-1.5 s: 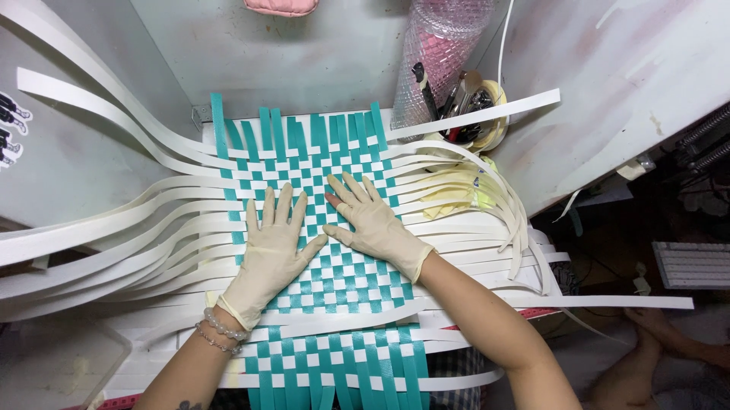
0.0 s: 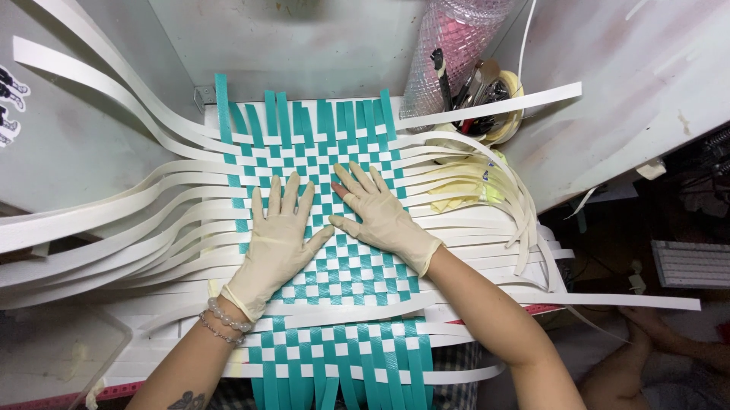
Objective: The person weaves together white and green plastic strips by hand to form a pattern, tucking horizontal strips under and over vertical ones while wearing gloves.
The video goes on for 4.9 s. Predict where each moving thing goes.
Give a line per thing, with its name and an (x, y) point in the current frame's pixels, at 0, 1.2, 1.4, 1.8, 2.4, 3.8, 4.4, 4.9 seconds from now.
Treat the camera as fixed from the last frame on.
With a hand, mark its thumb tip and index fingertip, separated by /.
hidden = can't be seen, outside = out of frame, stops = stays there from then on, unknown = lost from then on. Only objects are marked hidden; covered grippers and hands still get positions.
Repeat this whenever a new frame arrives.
green and white woven mat of plastic strips: (323, 241) (323, 241) (323, 241) (323, 241) (338, 261) (339, 265) (345, 259) (359, 252)
left hand: (336, 228)/(312, 187) (333, 230)/(308, 190) (335, 222)/(311, 185) (340, 178)/(305, 147) (348, 185)/(312, 155) (317, 180)/(280, 164) (346, 188)/(327, 158) (365, 184)/(336, 139)
right hand: (328, 223)/(330, 183) (335, 220)/(343, 181) (332, 207)/(341, 177) (331, 171)/(347, 144) (338, 170)/(350, 161) (351, 167)/(351, 161) (355, 164)/(355, 158) (361, 160)/(356, 146)

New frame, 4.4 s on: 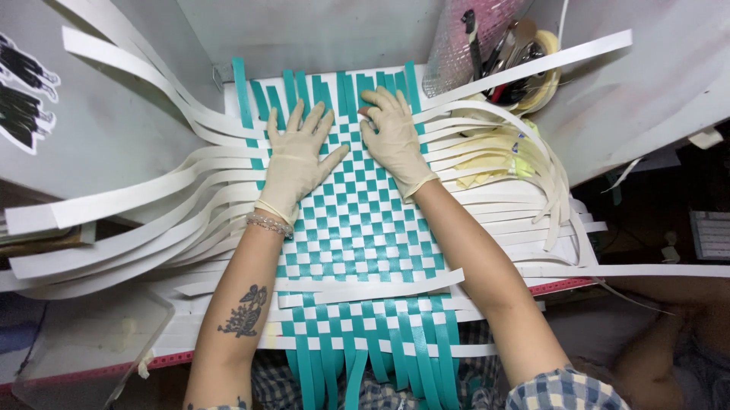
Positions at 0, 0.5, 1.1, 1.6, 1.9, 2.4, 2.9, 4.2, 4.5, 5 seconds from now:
green and white woven mat of plastic strips: (351, 216) (346, 209) (344, 208) (341, 230) (337, 222) (336, 221) (336, 221) (338, 216) stops
left hand: (351, 146)/(332, 116) (370, 141)/(340, 96) (355, 138)/(323, 112) (359, 149)/(322, 109) (355, 151)/(317, 113) (350, 150)/(314, 110) (344, 150)/(315, 109) (347, 145)/(311, 104) (347, 147)/(312, 107) (345, 146)/(315, 119)
right hand: (361, 123)/(361, 117) (368, 118)/(362, 105) (370, 114)/(362, 112) (347, 125)/(351, 109) stops

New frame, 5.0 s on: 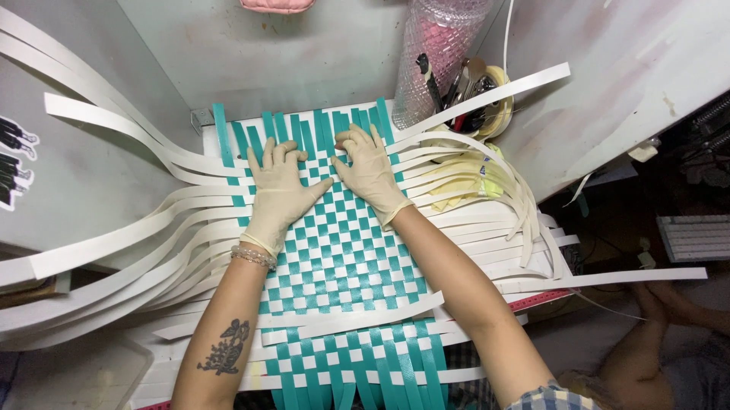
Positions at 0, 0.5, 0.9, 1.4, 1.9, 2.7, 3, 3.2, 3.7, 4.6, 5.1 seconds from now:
right hand: (331, 160)/(337, 151) (333, 157)/(338, 150) (346, 151)/(354, 141) (369, 155)/(371, 154) (393, 150)/(389, 152) (381, 150)/(375, 146) stops

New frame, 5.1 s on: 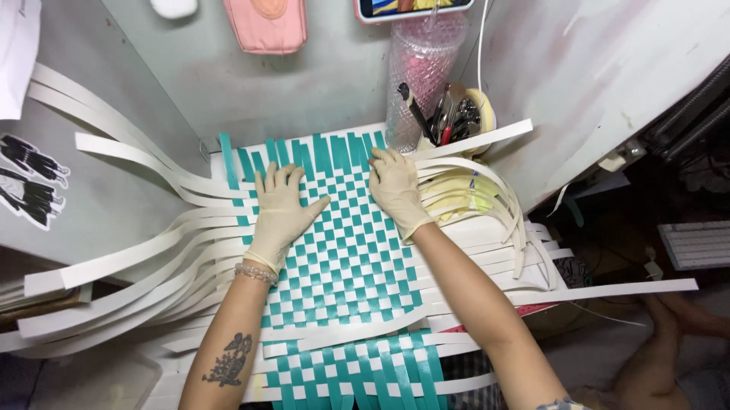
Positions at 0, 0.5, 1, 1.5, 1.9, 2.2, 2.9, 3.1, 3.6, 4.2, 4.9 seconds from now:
green and white woven mat of plastic strips: (333, 262) (333, 263) (334, 262) (336, 264) (338, 263) (349, 260) (346, 258) (346, 256) (340, 260) (339, 259) (339, 254)
left hand: (334, 199)/(304, 173) (333, 200)/(304, 174) (330, 200)/(302, 167) (335, 201)/(304, 168) (335, 203)/(307, 175) (342, 199)/(315, 175) (315, 182)/(267, 157) (311, 179)/(267, 154) (279, 172)/(242, 146) (271, 170)/(248, 160) (233, 171)/(249, 179)
right hand: (372, 170)/(369, 166) (373, 172)/(373, 167) (374, 166)/(376, 168) (375, 172)/(375, 165) (401, 148)/(389, 149) (385, 171)/(386, 151) (374, 177)/(382, 160) (373, 177)/(381, 161) (379, 158)/(374, 151) (368, 169)/(386, 146) (386, 155)/(398, 148)

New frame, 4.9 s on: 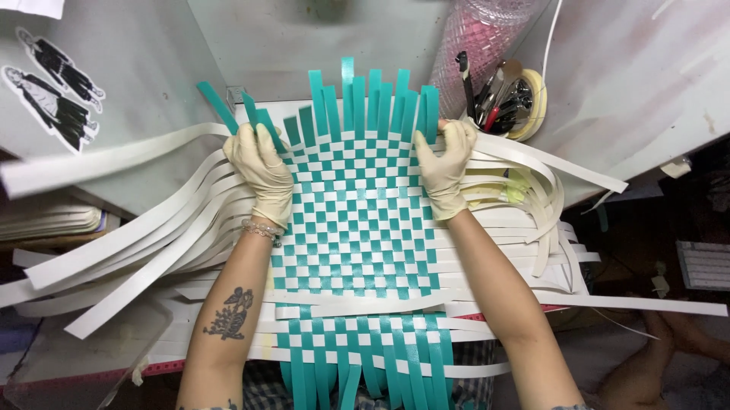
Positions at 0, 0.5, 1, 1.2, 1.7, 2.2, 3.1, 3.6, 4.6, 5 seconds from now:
green and white woven mat of plastic strips: (356, 230) (349, 233) (346, 244) (352, 235) (356, 222) (358, 224) (359, 234) stops
left hand: (257, 128)/(271, 139) (280, 126)/(262, 117) (316, 152)/(286, 97) (355, 161)/(331, 118) (354, 152)/(332, 122) (347, 150)/(331, 122) (350, 160)/(333, 140) stops
right hand: (418, 133)/(433, 127) (426, 141)/(434, 134) (382, 147)/(388, 126) (347, 174)/(359, 136) (351, 163)/(362, 126) (350, 159)/(368, 136) (355, 165)/(369, 141) (352, 163)/(369, 140) stops

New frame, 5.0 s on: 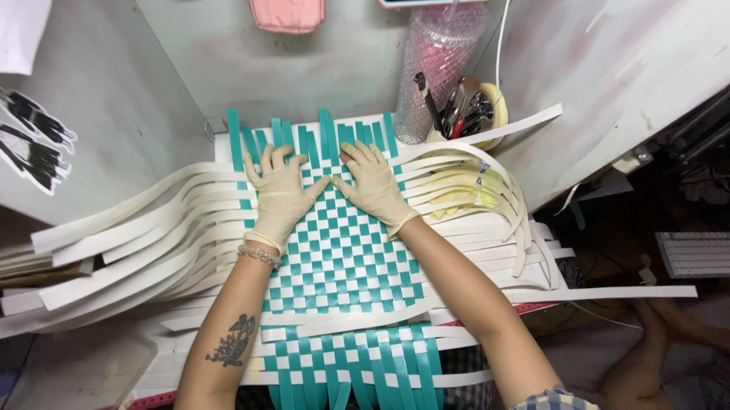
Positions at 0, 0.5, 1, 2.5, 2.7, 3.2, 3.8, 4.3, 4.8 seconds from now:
right hand: (331, 180)/(341, 158) (334, 182)/(343, 160) (334, 185)/(345, 161) (355, 37)/outside (317, 169)/(308, 145) (326, 188)/(340, 167) (326, 184)/(347, 159) stops

